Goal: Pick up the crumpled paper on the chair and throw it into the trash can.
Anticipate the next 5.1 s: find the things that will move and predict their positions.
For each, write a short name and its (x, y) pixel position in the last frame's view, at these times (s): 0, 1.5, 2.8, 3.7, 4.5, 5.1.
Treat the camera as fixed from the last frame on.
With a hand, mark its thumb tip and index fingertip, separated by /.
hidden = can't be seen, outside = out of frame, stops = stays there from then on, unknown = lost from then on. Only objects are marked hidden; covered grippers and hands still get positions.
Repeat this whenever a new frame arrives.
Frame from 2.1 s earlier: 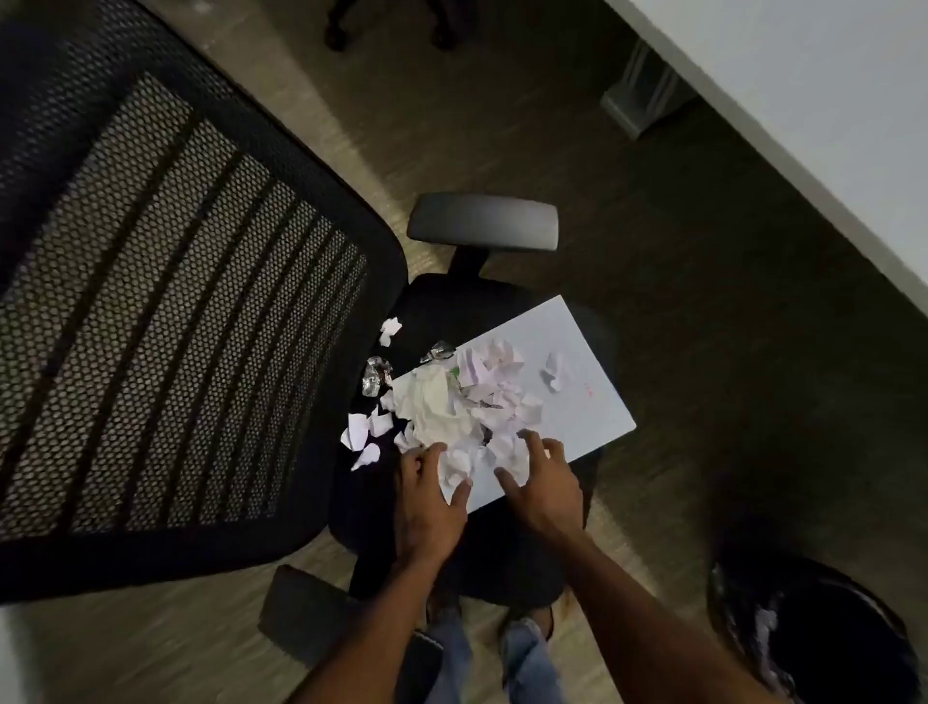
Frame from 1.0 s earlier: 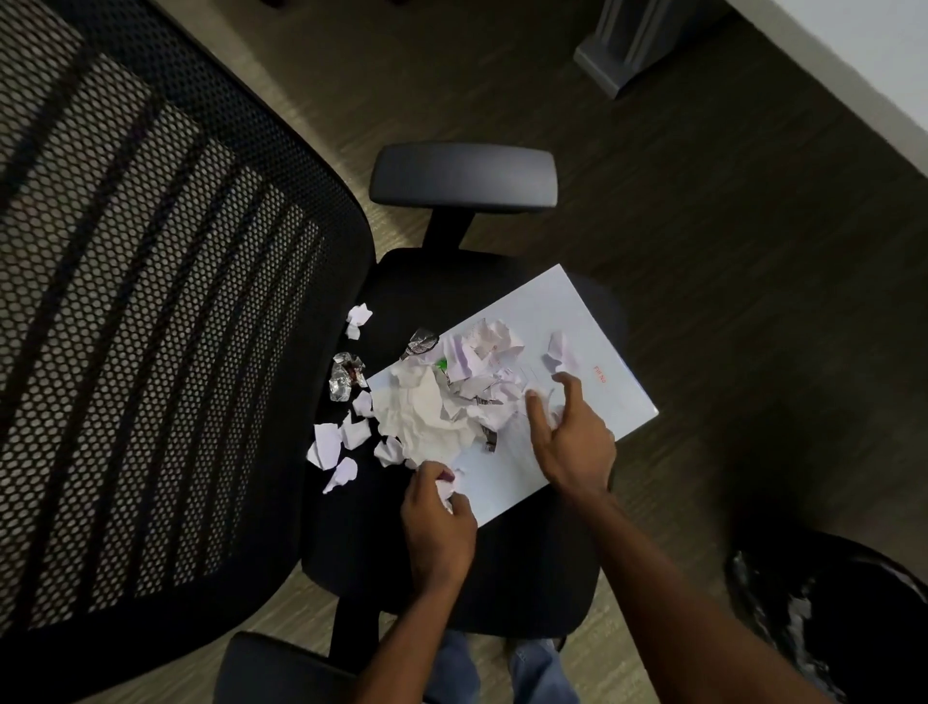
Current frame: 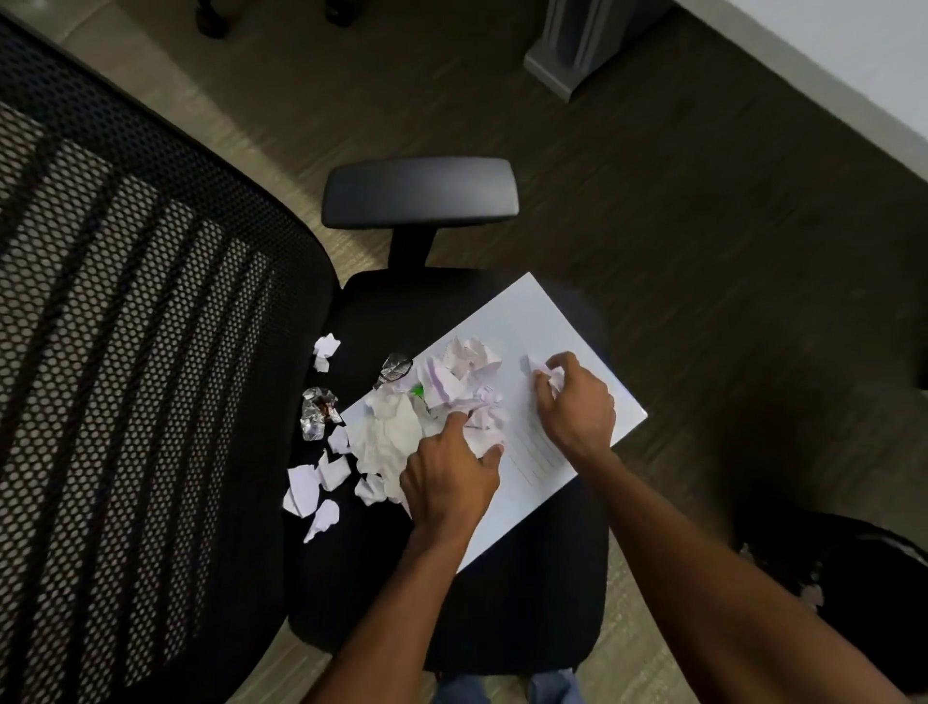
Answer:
crumpled white paper scraps: (554, 377) (919, 641) hidden hidden hidden hidden
crumpled cream tissue paper: (389, 433) (389, 433) (389, 433) (409, 453) (381, 457) (464, 446)
left hand: (502, 443)/(465, 413) (919, 590)/(909, 595) (880, 525)/(834, 501) (430, 500)/(401, 416) (382, 480)/(383, 430) (486, 447)/(458, 415)
right hand: (536, 368)/(548, 361) outside/(923, 618) (894, 543)/(887, 523) (452, 496)/(458, 442) (529, 466)/(525, 457) (561, 456)/(543, 459)

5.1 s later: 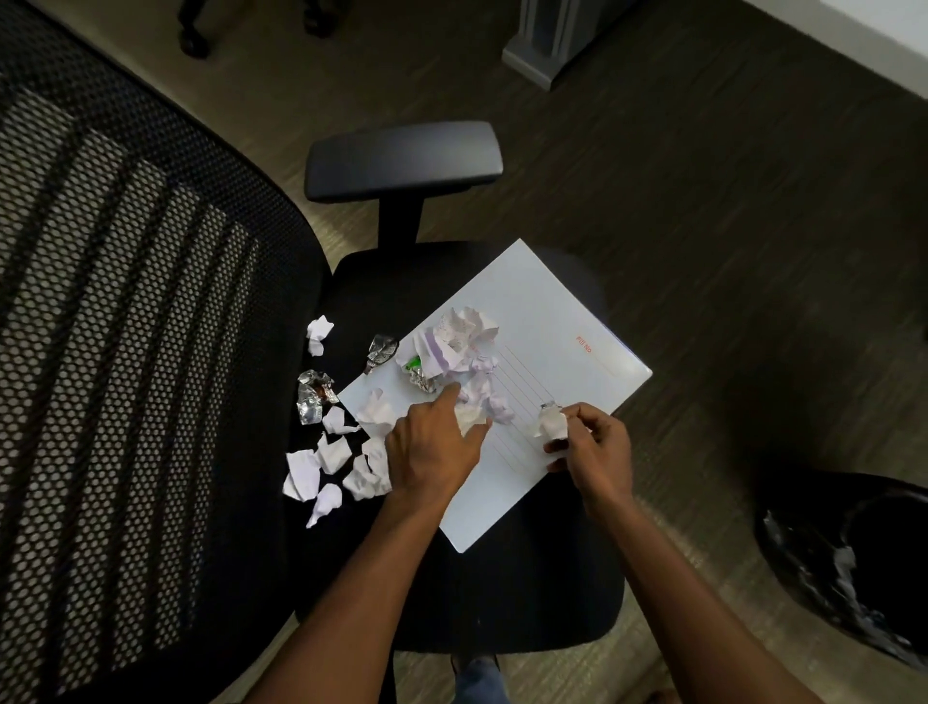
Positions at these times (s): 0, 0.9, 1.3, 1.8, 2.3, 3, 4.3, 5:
crumpled cream tissue paper: (465, 417) (623, 453) (784, 480) outside (886, 573) (836, 539) stops
left hand: (489, 414)/(458, 384) (704, 436)/(653, 421) (894, 485)/(885, 478) outside outside (852, 510)/(852, 510) (873, 475)/(849, 465) outside
right hand: (567, 419)/(549, 421) (680, 460)/(664, 459) outside/(895, 497) outside outside outside/(912, 561) (918, 572)/(917, 569) outside

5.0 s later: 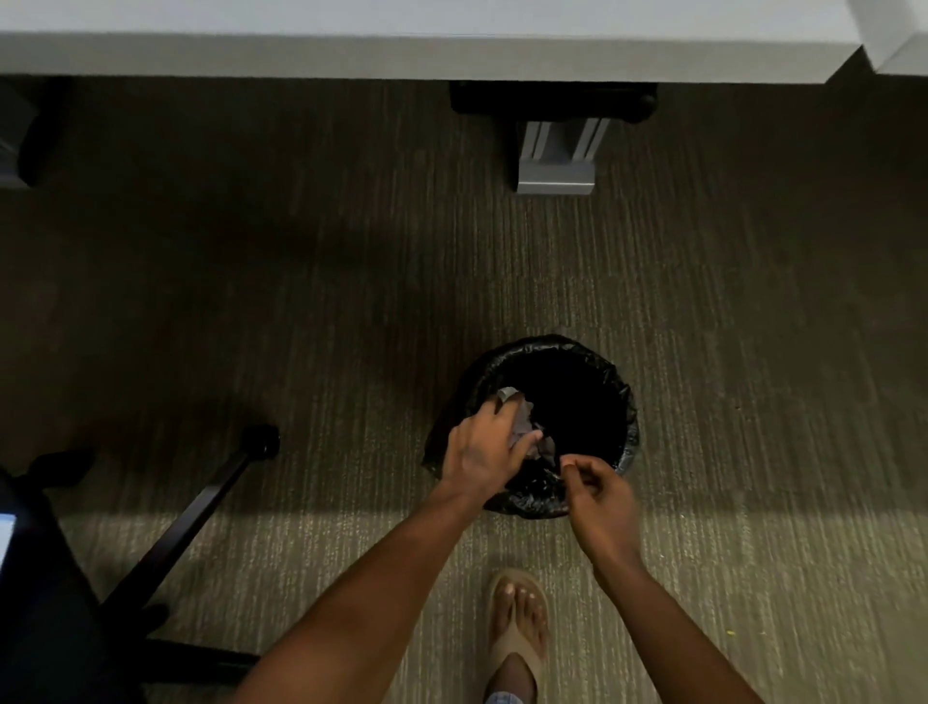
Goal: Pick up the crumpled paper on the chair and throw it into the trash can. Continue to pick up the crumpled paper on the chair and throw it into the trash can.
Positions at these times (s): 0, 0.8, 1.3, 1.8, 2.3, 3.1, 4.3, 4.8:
bunch of torn white paper scraps: outside outside outside outside outside outside outside (454, 480)
left hand: (537, 428)/(516, 389) (195, 585)/(196, 546) outside outside outside outside outside (383, 519)/(360, 520)
right hand: (567, 461)/(560, 459) (249, 550)/(240, 507) outside outside outside outside outside (439, 458)/(440, 447)

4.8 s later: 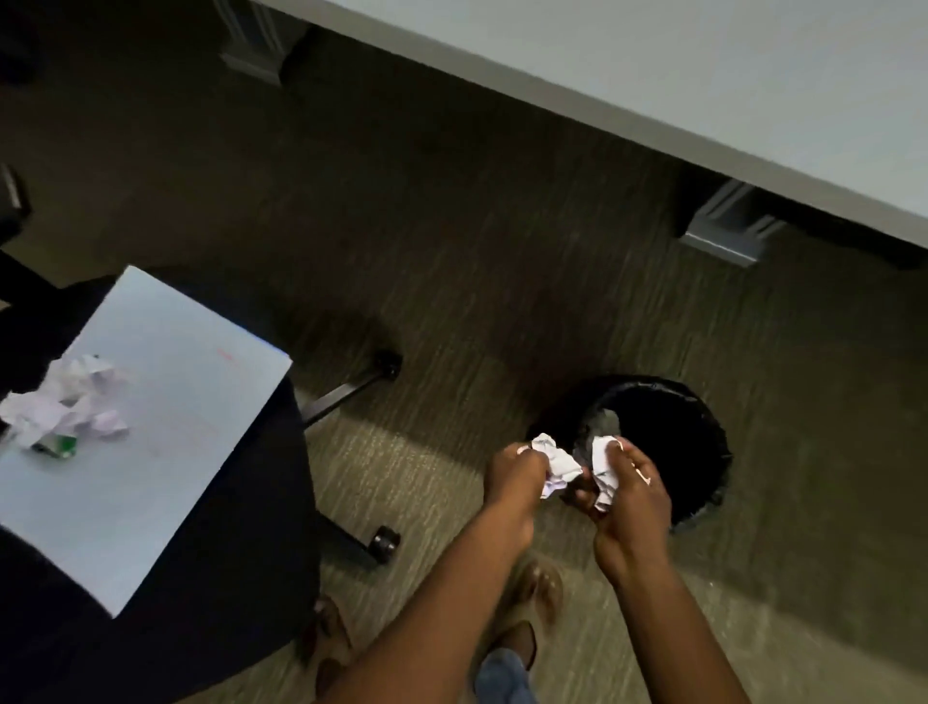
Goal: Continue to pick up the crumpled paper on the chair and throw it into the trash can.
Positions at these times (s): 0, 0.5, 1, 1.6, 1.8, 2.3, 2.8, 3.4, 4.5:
bunch of torn white paper scraps: (577, 467) (630, 459) (609, 451) (609, 451) (609, 451) hidden hidden hidden hidden
left hand: (555, 473)/(557, 468) (653, 443)/(637, 439) (620, 433)/(600, 430) (353, 455)/(348, 438) (167, 478)/(152, 459) (14, 534)/outside outside outside outside
right hand: (604, 449)/(606, 441) (662, 436)/(654, 448) (657, 430)/(643, 434) (408, 454)/(414, 436) (254, 488)/(265, 457) outside outside outside (21, 452)/(19, 442)

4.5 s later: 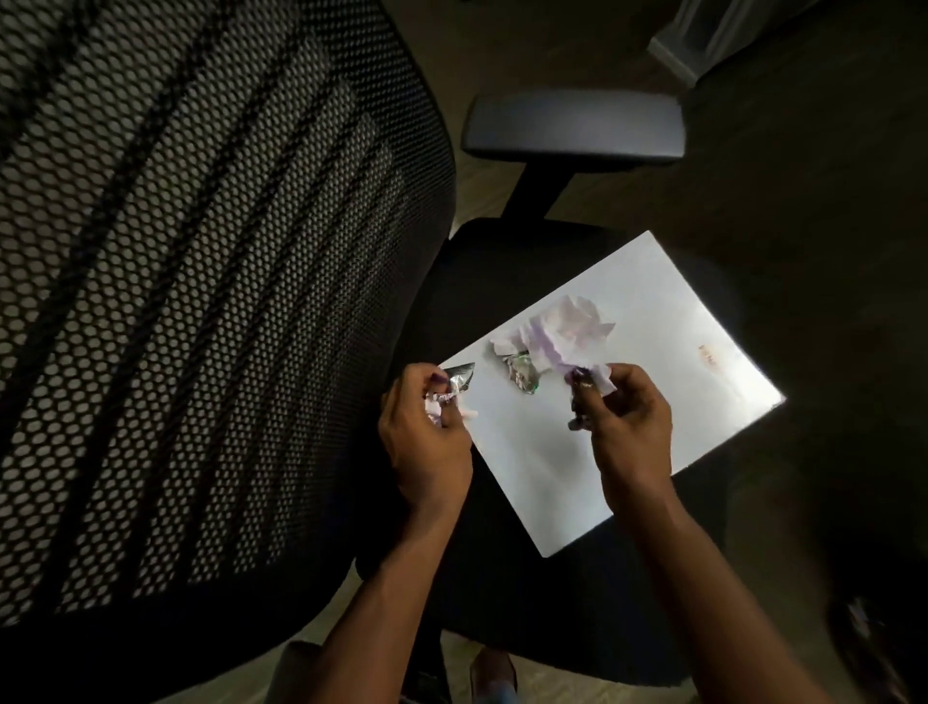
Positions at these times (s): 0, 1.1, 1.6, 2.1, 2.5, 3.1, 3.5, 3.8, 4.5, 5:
bunch of foil wrappers and paper scraps: (448, 396) (548, 410) (576, 444) (613, 446) (671, 473) outside outside outside outside outside
left hand: (448, 403)/(448, 375) (526, 411)/(533, 395) (586, 448)/(586, 434) (670, 418)/(645, 414) (736, 457)/(749, 467) outside outside outside outside outside
right hand: (580, 378)/(585, 369) (583, 401)/(587, 378) (602, 438)/(599, 432) (648, 467)/(643, 458) (794, 501)/(752, 487) outside outside outside outside outside

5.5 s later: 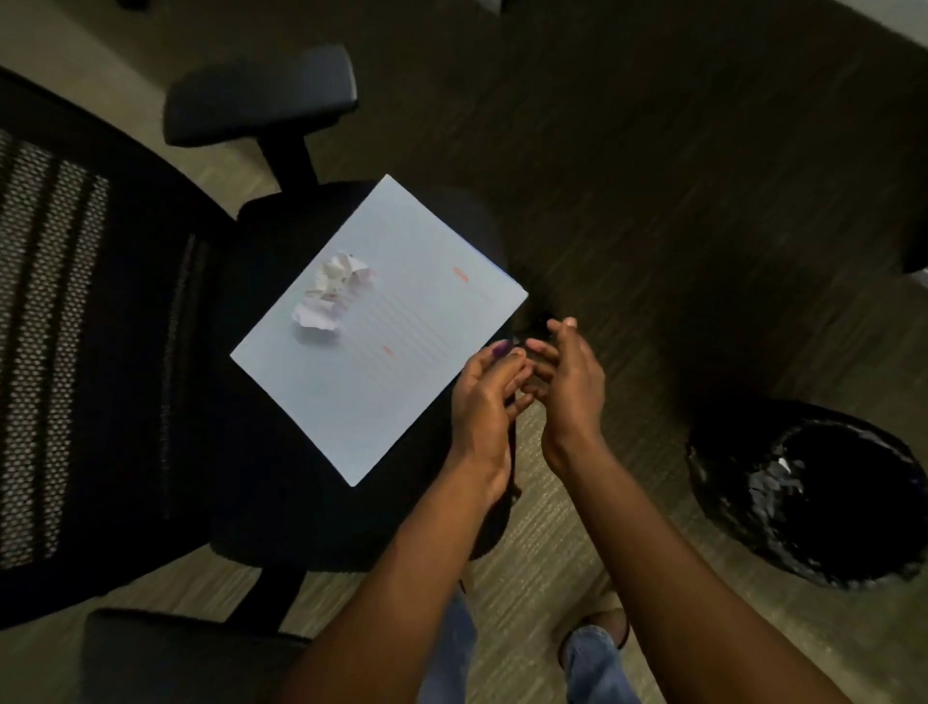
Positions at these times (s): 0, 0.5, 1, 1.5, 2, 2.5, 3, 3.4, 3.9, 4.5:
crumpled pinkish-white paper: (329, 293) (329, 293) (320, 295) (325, 304) (471, 335) (752, 417) (892, 507) (857, 514) (846, 502) (828, 483)
left hand: (517, 353)/(518, 341) (326, 320)/(274, 291) (339, 319)/(306, 273) (333, 301)/(328, 296) (458, 321)/(463, 315) (716, 389)/(724, 385) (860, 484)/(853, 475) (835, 512)/(820, 479) (781, 441)/(769, 423) (585, 332)/(577, 304)
right hand: (567, 325)/(542, 326) (368, 301)/(369, 249) (330, 311)/(309, 256) (339, 282)/(343, 283) (480, 306)/(474, 313) (745, 391)/(735, 395) (868, 501)/(872, 497) (855, 513)/(844, 501) (804, 460)/(806, 453) (596, 359)/(633, 339)

